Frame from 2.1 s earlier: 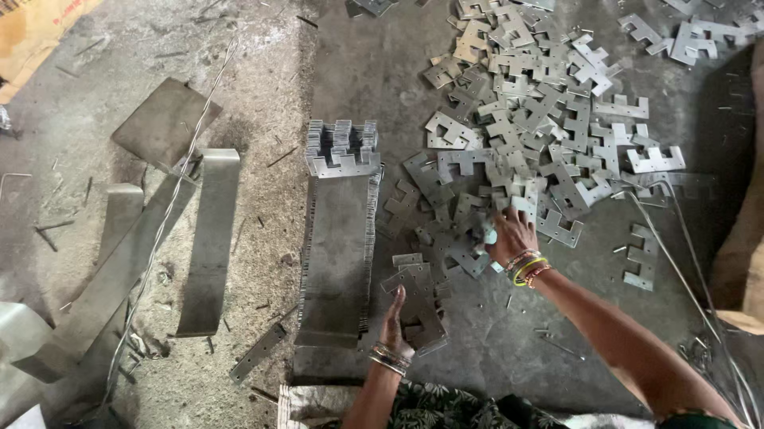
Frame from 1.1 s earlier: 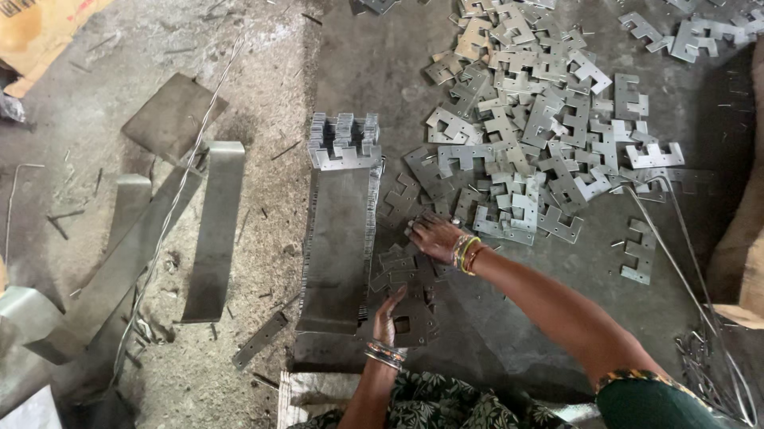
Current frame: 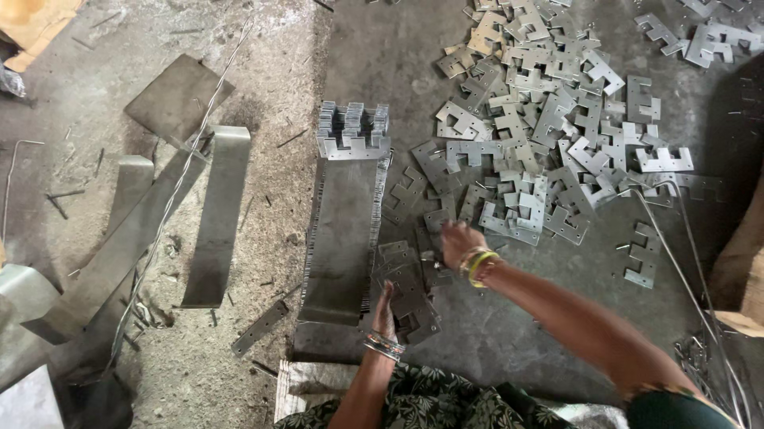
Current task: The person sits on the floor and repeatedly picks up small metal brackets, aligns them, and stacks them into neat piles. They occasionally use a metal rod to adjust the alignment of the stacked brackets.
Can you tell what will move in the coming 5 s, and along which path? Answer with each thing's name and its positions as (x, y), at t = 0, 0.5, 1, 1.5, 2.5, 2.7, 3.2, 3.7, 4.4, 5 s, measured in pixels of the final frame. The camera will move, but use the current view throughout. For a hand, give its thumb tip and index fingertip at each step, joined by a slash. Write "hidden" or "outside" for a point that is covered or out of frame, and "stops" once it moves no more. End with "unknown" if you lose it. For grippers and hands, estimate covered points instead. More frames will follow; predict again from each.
bunch of E-shaped metal brackets: (407, 294) (406, 299) (424, 304) (425, 302) (414, 293) (421, 291) (439, 301) (434, 268) (362, 175) (359, 179)
left hand: (386, 278)/(399, 280) (382, 284)/(402, 278) (409, 287)/(434, 295) (421, 292)/(433, 296) (421, 284)/(438, 285) (438, 297)/(453, 297) (454, 297)/(455, 282) (418, 264)/(426, 255) (367, 165)/(370, 130) (355, 206)/(321, 130)
right hand: (440, 249)/(449, 226) (489, 307)/(483, 283) (511, 286)/(504, 274) (479, 271)/(459, 246) (518, 206)/(529, 202) (543, 201)/(547, 198) (451, 288)/(420, 285) (456, 255)/(457, 243) (393, 176)/(429, 123) (383, 197)/(398, 156)

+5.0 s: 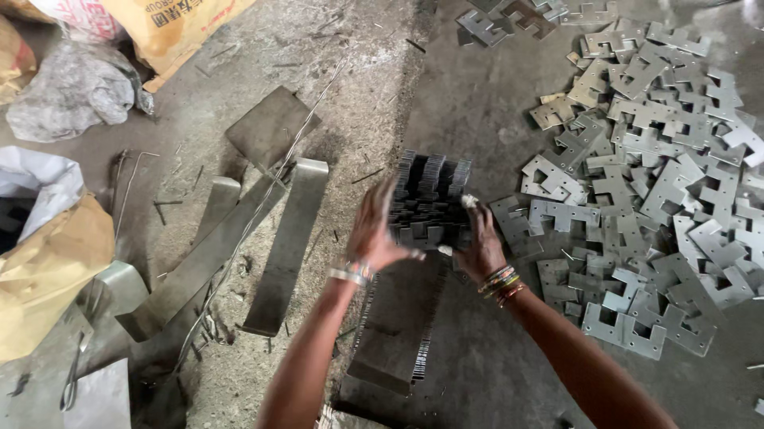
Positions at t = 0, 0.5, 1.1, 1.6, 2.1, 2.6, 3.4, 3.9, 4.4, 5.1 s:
bunch of E-shaped metal brackets: (427, 224) (431, 220) (428, 217) (435, 213) (426, 206) (416, 209) hidden hidden hidden hidden
bunch of E-shaped metal brackets: hidden hidden hidden hidden hidden (484, 239) (476, 273) (497, 283) (515, 334) (512, 345)
left hand: (421, 257)/(399, 180) (410, 239)/(378, 190) (408, 248)/(383, 202) (419, 231)/(389, 187) (423, 223)/(392, 175) (490, 267)/(484, 254) (463, 255)/(467, 254) (467, 264)/(468, 263) (528, 330)/(525, 312) (522, 325)/(523, 318)
right hand: (449, 245)/(472, 205) (452, 249)/(474, 211) (455, 245)/(448, 232) (433, 245)/(480, 200) (430, 236)/(469, 195) (567, 222)/(555, 187) (507, 234)/(523, 221) (542, 274)/(545, 234) (657, 324)/(660, 301) (612, 346)/(608, 305)

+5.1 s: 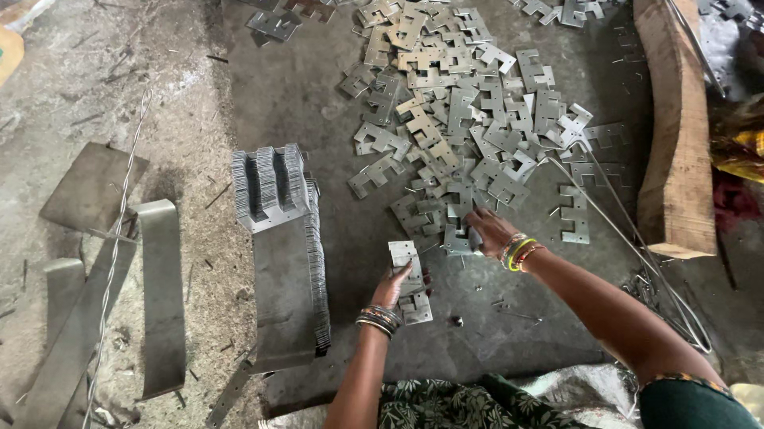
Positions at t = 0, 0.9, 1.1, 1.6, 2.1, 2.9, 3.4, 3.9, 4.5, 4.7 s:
bunch of E-shaped metal brackets: (409, 282) (412, 290) (402, 290) (393, 298) (387, 300) (386, 301) (389, 289) (403, 291) (416, 299) (418, 300)
left hand: (408, 262)/(411, 257) (414, 277)/(419, 272) (402, 277)/(403, 270) (391, 284)/(392, 276) (381, 285)/(384, 276) (359, 283)/(383, 281) (375, 268)/(391, 266) (378, 279)/(400, 274) (391, 276)/(406, 273) (399, 278)/(416, 278)
right hand: (475, 245)/(458, 215) (457, 200)/(466, 177) (434, 166)/(428, 150) (427, 203)/(432, 181) (427, 224)/(431, 196) (475, 216)/(456, 193) (422, 226)/(419, 208) (452, 234)/(436, 209) (490, 259)/(490, 231) (487, 259)/(485, 235)

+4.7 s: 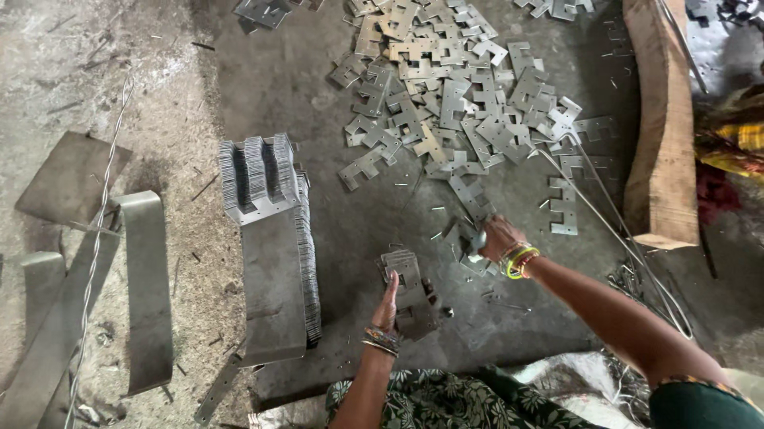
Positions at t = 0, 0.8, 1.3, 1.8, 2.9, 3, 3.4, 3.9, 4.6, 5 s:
bunch of E-shaped metal brackets: (409, 293) (415, 309) (415, 302) (411, 301) (405, 302) (404, 303) (386, 315) (393, 311) (403, 312) (417, 315)
left hand: (390, 270)/(407, 271) (405, 281)/(428, 288) (382, 276)/(405, 270) (374, 275)/(386, 268) (399, 291)/(404, 281) (390, 296)/(401, 281) (380, 301)/(381, 296) (379, 299)/(394, 296) (397, 299)/(414, 299) (401, 289)/(421, 292)
right hand: (477, 251)/(476, 228) (469, 263)/(460, 247) (497, 271)/(467, 253) (470, 220)/(471, 191) (475, 228)/(464, 209) (449, 244)/(435, 222) (432, 161)/(446, 139) (473, 252)/(471, 228) (468, 252)/(460, 234) (473, 281)/(477, 257)

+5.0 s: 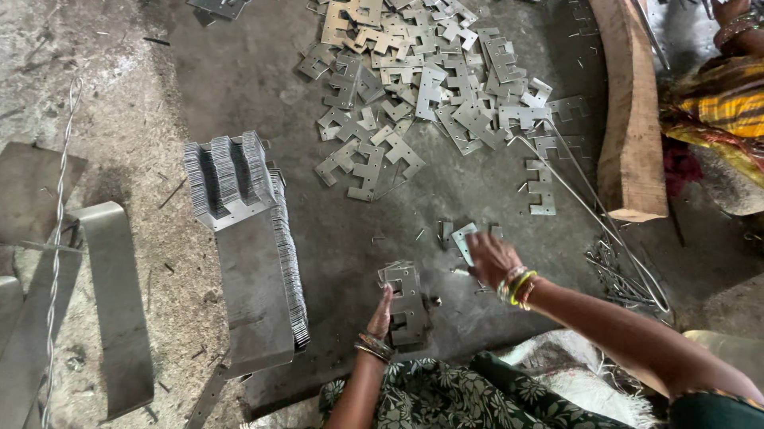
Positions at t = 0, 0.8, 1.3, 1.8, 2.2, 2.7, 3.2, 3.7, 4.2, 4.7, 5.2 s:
bunch of E-shaped metal brackets: (405, 306) (408, 302) (377, 275) (258, 211) (250, 223) (249, 220) (247, 217) (241, 225) hidden hidden hidden
long hairpin-shaped metal rod: (591, 217) (591, 217) (591, 217) (591, 217) (591, 217) (591, 217) (591, 217) (591, 217) (591, 217) (597, 168) (485, 207)
left hand: (387, 282)/(407, 283) (389, 286)/(412, 283) (385, 278)/(381, 260) (258, 232)/(229, 179) (248, 243)/(188, 200) (256, 243)/(184, 205) (247, 237)/(192, 193) (252, 248)/(207, 198) (302, 329)/(299, 290) (313, 345)/(304, 297) (313, 345)/(307, 295)
right hand: (458, 268)/(460, 244) (476, 240)/(460, 215) (393, 271)/(382, 231) (287, 222)/(275, 190) (267, 240)/(284, 177) (268, 239)/(291, 178) (259, 233)/(278, 173) (547, 200)/(560, 176) (622, 256)/(634, 231) (556, 190)/(581, 193) (445, 247)/(479, 218)

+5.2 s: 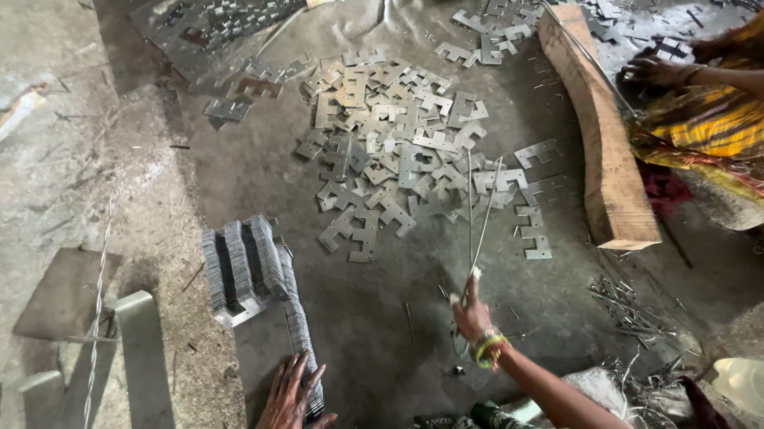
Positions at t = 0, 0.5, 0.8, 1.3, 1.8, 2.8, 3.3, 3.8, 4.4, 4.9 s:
long hairpin-shaped metal rod: (474, 256) (447, 137) (406, 98) (454, 210) (461, 247) (522, 276) (550, 245) stops
E-shaped metal bracket: hidden hidden hidden hidden hidden hidden hidden (437, 310) (411, 315) (380, 306)
left hand: (333, 413)/(322, 360) (323, 393)/(321, 372) (325, 391)/(325, 369) (337, 414)/(324, 361) (338, 411)/(326, 358) (402, 367)/(392, 338) outside outside (392, 372)/(378, 352) (365, 322)/(352, 297)
right hand: (452, 296)/(480, 263) (449, 186)/(462, 157) (407, 123)/(411, 112) (484, 269)/(480, 244) (514, 316)/(519, 285) (551, 316)/(553, 295) (552, 369)/(547, 345) (502, 319)/(495, 292) (437, 313)/(426, 301) (427, 320)/(412, 309)

